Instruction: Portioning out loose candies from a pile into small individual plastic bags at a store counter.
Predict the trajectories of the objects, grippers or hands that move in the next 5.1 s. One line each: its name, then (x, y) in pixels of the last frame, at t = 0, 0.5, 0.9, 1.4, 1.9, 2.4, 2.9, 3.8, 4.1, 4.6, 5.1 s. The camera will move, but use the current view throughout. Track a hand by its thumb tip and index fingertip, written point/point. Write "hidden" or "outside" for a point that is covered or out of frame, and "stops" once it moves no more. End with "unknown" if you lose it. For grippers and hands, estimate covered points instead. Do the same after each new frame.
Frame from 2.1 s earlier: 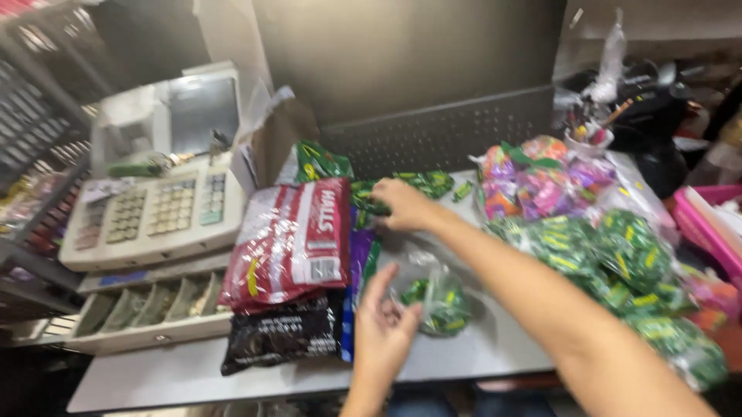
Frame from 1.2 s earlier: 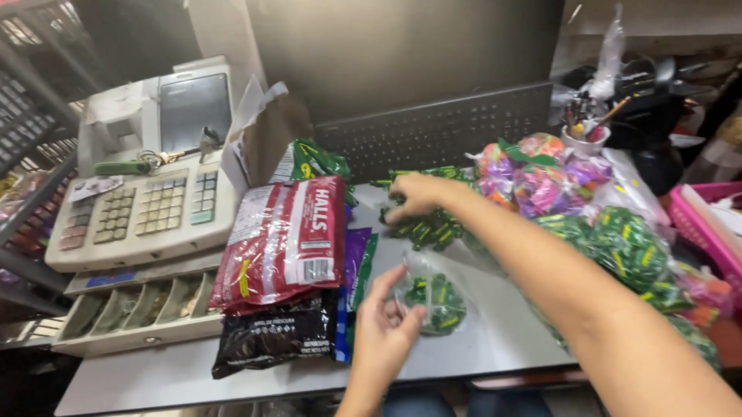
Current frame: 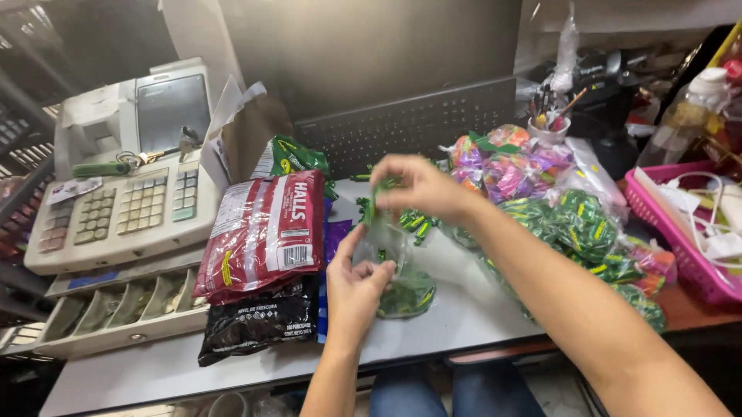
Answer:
small clear plastic bag of green candies: (398, 278) (398, 253) (393, 255) (391, 256) stops
green wrapped candy: hidden hidden hidden hidden hidden hidden (394, 182) (370, 230) hidden hidden hidden
green wrapped candy: hidden hidden hidden hidden hidden hidden hidden hidden hidden (390, 191) (387, 209)
right hand: (376, 208)/(368, 194) (422, 208)/(415, 200) (378, 198)/(383, 186) (425, 226)/(412, 218) (376, 220)/(373, 213) (410, 207)/(400, 208) (406, 184)/(399, 171) (384, 226)/(370, 211) (433, 227)/(418, 225) (407, 209)/(403, 198) (392, 216)/(388, 198)

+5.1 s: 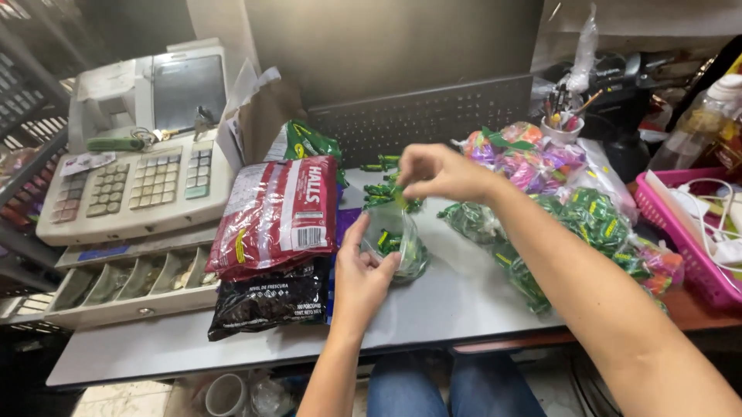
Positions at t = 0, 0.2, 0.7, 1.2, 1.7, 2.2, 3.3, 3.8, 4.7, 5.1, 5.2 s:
small clear plastic bag of green candies: (398, 246) (396, 251) (398, 247) (404, 250) (414, 272) (401, 291) (412, 319) (416, 302) (507, 386) (467, 323) (459, 316)
left hand: (395, 259)/(364, 216) (392, 259)/(360, 217) (394, 258)/(365, 214) (385, 243)/(370, 207) (376, 249)/(417, 284) (417, 316)/(445, 278) (439, 335)/(444, 334) (448, 321)/(461, 330) (513, 344)/(509, 339) (462, 308)/(470, 295) (441, 299)/(458, 280)
right hand: (403, 203)/(400, 184) (418, 203)/(408, 189) (401, 209)/(398, 195) (411, 242)/(401, 206) (410, 236)/(420, 239) (467, 322)/(479, 343) (495, 329)/(484, 348) (479, 341)/(475, 340) (506, 328)/(504, 328) (460, 289)/(455, 289) (450, 282)/(453, 273)

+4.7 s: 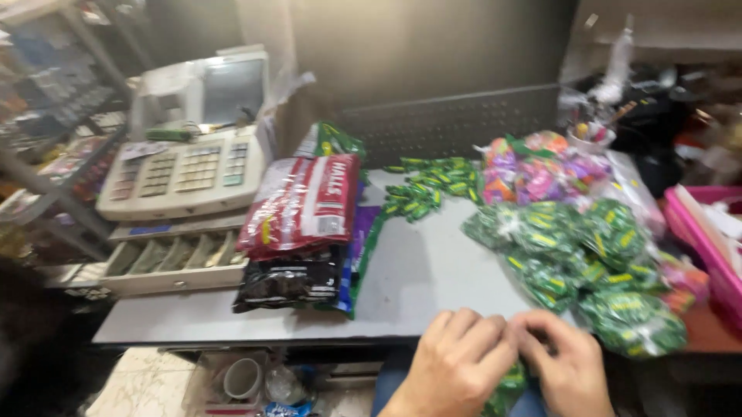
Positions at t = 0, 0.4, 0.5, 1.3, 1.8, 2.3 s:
small clear plastic bag of green candies: (506, 385) (472, 323) (466, 316) (455, 301) (436, 298) (435, 291)
left hand: (509, 339)/(507, 335) (468, 307)/(477, 295) (449, 297)/(467, 280) (442, 289)/(438, 284) (434, 289)/(429, 297) (436, 289)/(438, 289)
right hand: (513, 333)/(510, 333) (469, 290)/(464, 290) (460, 283)/(464, 275) (454, 293)/(460, 284) (443, 289)/(443, 290) (444, 287)/(438, 286)

